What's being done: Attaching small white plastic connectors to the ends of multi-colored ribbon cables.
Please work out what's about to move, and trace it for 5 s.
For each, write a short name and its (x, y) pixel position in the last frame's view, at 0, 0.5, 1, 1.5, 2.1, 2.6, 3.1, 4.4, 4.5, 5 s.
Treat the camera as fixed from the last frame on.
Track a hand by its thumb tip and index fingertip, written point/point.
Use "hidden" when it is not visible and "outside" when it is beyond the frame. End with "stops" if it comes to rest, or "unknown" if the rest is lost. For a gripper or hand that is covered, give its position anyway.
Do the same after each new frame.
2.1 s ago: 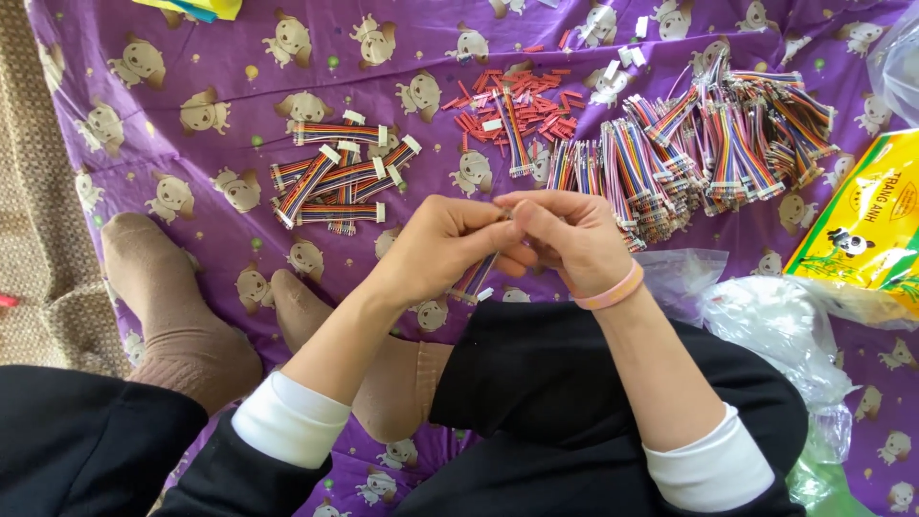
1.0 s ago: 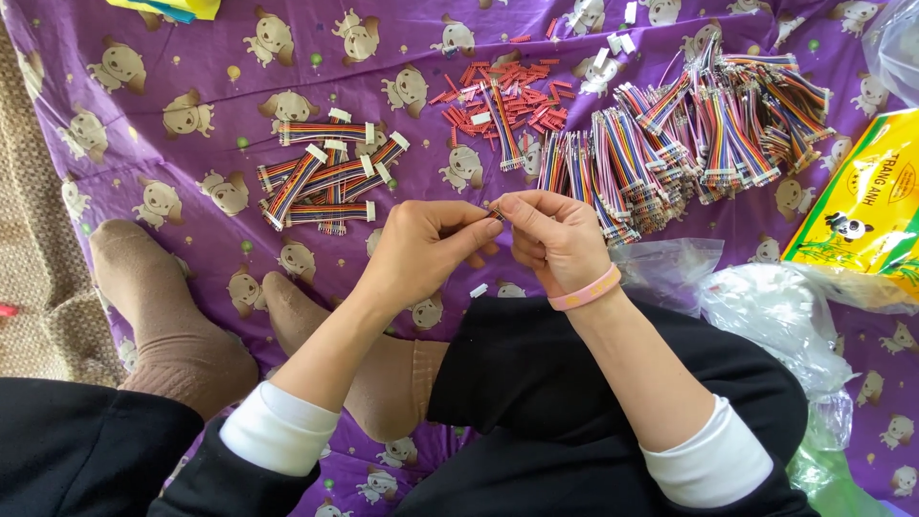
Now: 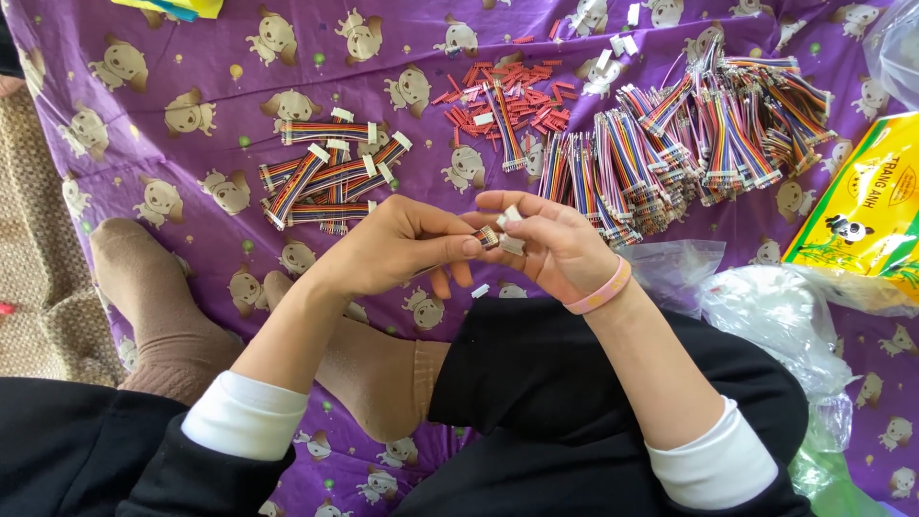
multi-colored ribbon cable: (451, 247) (451, 244) (458, 250) (454, 244) (452, 253) (453, 244) (457, 230) (460, 227) (462, 227) (458, 218)
small white plastic connector: (510, 217) (507, 227) (497, 244) (491, 237) (495, 238) (495, 235) (496, 226) (502, 217) (503, 220) (499, 211)
handful of white plastic connectors: (513, 244) (512, 250) (514, 253) (510, 234) (519, 232) (529, 231) (531, 227) (535, 221) (537, 223) (530, 217)
left hand: (469, 247)/(484, 246) (469, 246)/(484, 244) (478, 256)/(493, 254) (475, 249)/(487, 251) (469, 254)/(472, 267) (466, 247)/(471, 263) (473, 232)/(475, 253) (477, 225)/(480, 249) (473, 220)/(479, 245) (473, 229)/(475, 255)
right hand: (509, 220)/(484, 197) (521, 219)/(477, 200) (496, 227)/(480, 202) (498, 252)/(486, 215) (512, 246)/(495, 228) (511, 243)/(497, 222) (497, 238)/(495, 215) (505, 223)/(500, 206) (504, 226)/(501, 211) (502, 216)/(497, 202)

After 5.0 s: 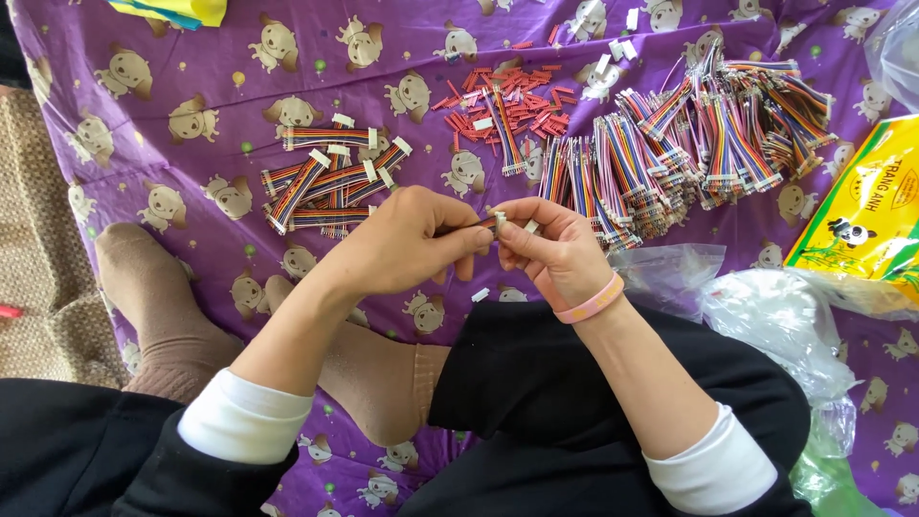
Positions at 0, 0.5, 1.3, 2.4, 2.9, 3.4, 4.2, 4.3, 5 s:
multi-colored ribbon cable: (459, 228) (451, 234) (460, 233) (351, 159) stops
multi-colored ribbon cable: hidden hidden hidden (609, 164) (510, 195) (488, 201) (490, 256) (495, 268) (523, 240)
small white plastic connector: (500, 221) (491, 236) (493, 231) (389, 139) stops
handful of white plastic connectors: (531, 227) (525, 238) (529, 235) hidden hidden hidden (543, 258) (543, 256) (537, 240)
left hand: (474, 240)/(475, 266) (470, 239)/(463, 262) (481, 233)/(472, 241) (582, 212)/(558, 230) (525, 223)/(528, 206) (497, 191)/(514, 192) (520, 213)/(533, 219) (528, 230)/(539, 234) (517, 227)/(531, 231)
right hand: (503, 226)/(498, 212) (490, 242)/(489, 229) (499, 232)/(495, 220) (635, 185)/(625, 196) (522, 252)/(514, 259) (503, 252)/(503, 272) (541, 200)/(519, 199) (529, 204)/(515, 203) (533, 199)/(523, 203)

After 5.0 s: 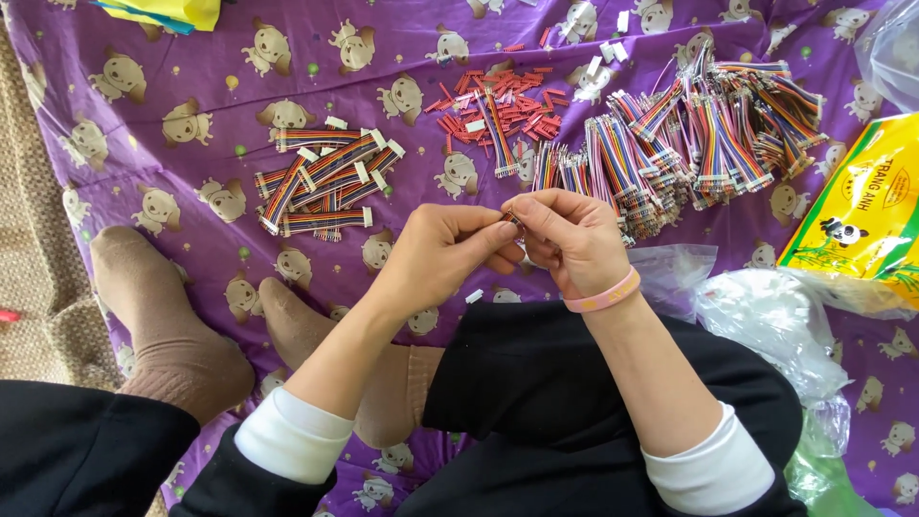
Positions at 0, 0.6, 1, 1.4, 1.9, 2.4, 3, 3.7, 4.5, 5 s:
multi-colored ribbon cable: (514, 241) (472, 224) (463, 234) (462, 254) (455, 256) (458, 259) (458, 255) (468, 238) stops
small white plastic connector: hidden (524, 211) (512, 207) (505, 237) (504, 234) (509, 247) (503, 249) (508, 236) (507, 228) (501, 240)
handful of white plastic connectors: (528, 241) (524, 230) (521, 244) (529, 259) (537, 268) hidden hidden hidden (548, 234) (544, 241)
left hand: (508, 228)/(522, 233) (480, 219)/(493, 225) (481, 233)/(495, 235) (491, 250)/(501, 250) (481, 252)/(490, 256) (479, 261)/(490, 267) (474, 259)/(482, 270) (473, 251)/(480, 261) (479, 233)/(477, 261) (479, 243)/(474, 263)
right hand: (523, 201)/(514, 204) (531, 215)/(510, 178) (517, 209)/(495, 188) (516, 228)/(495, 214) (516, 241)/(506, 223) (522, 253)/(507, 234) (514, 251)/(500, 229) (511, 241)/(507, 223) (513, 238)/(508, 221) (501, 248)/(501, 229)

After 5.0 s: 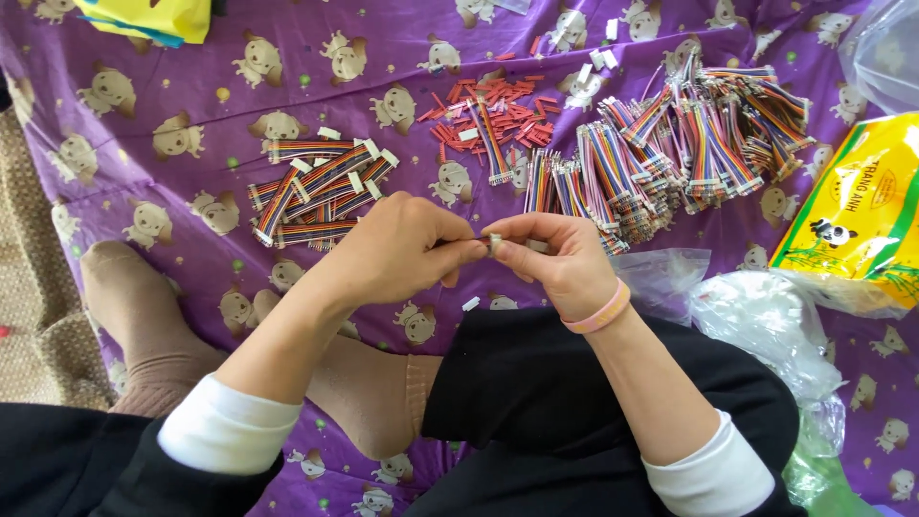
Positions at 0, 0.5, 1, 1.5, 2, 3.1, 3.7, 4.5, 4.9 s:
multi-colored ribbon cable: (457, 244) (458, 233) (460, 233) (336, 211) stops
multi-colored ribbon cable: hidden hidden hidden hidden (604, 198) (480, 232) (488, 284) (488, 234) (475, 255)
small white plastic connector: (494, 244) (495, 235) (494, 232) (380, 201) stops
small white plastic connector: hidden hidden hidden hidden hidden hidden hidden (540, 228) (512, 241)
handful of white plastic connectors: (537, 246) (527, 254) (517, 262) hidden hidden hidden hidden (530, 242) (527, 267)
left hand: (471, 250)/(467, 270) (459, 237)/(456, 239) (463, 238)/(465, 244) (520, 249)/(516, 245) (555, 254)/(555, 252) (471, 182)/(494, 174) (528, 246)/(539, 263) (496, 238)/(510, 233) (492, 258)/(509, 256)
right hand: (495, 253)/(494, 234) (502, 239)/(494, 220) (504, 238)/(497, 219) (604, 240)/(617, 241) (625, 240)/(623, 235) (491, 279)/(488, 294) (526, 224)/(514, 226) (538, 207)/(518, 182) (522, 231)/(508, 211)

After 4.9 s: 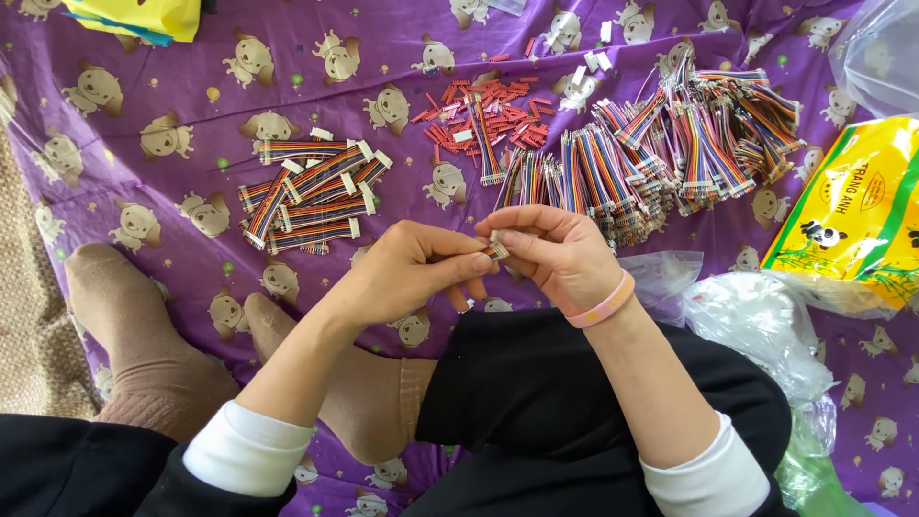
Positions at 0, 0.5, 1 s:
left hand: (479, 264)/(496, 262) (472, 264)/(490, 268) (461, 274)/(469, 283)
right hand: (509, 236)/(494, 216) (501, 263)/(482, 245) (509, 249)/(494, 239)

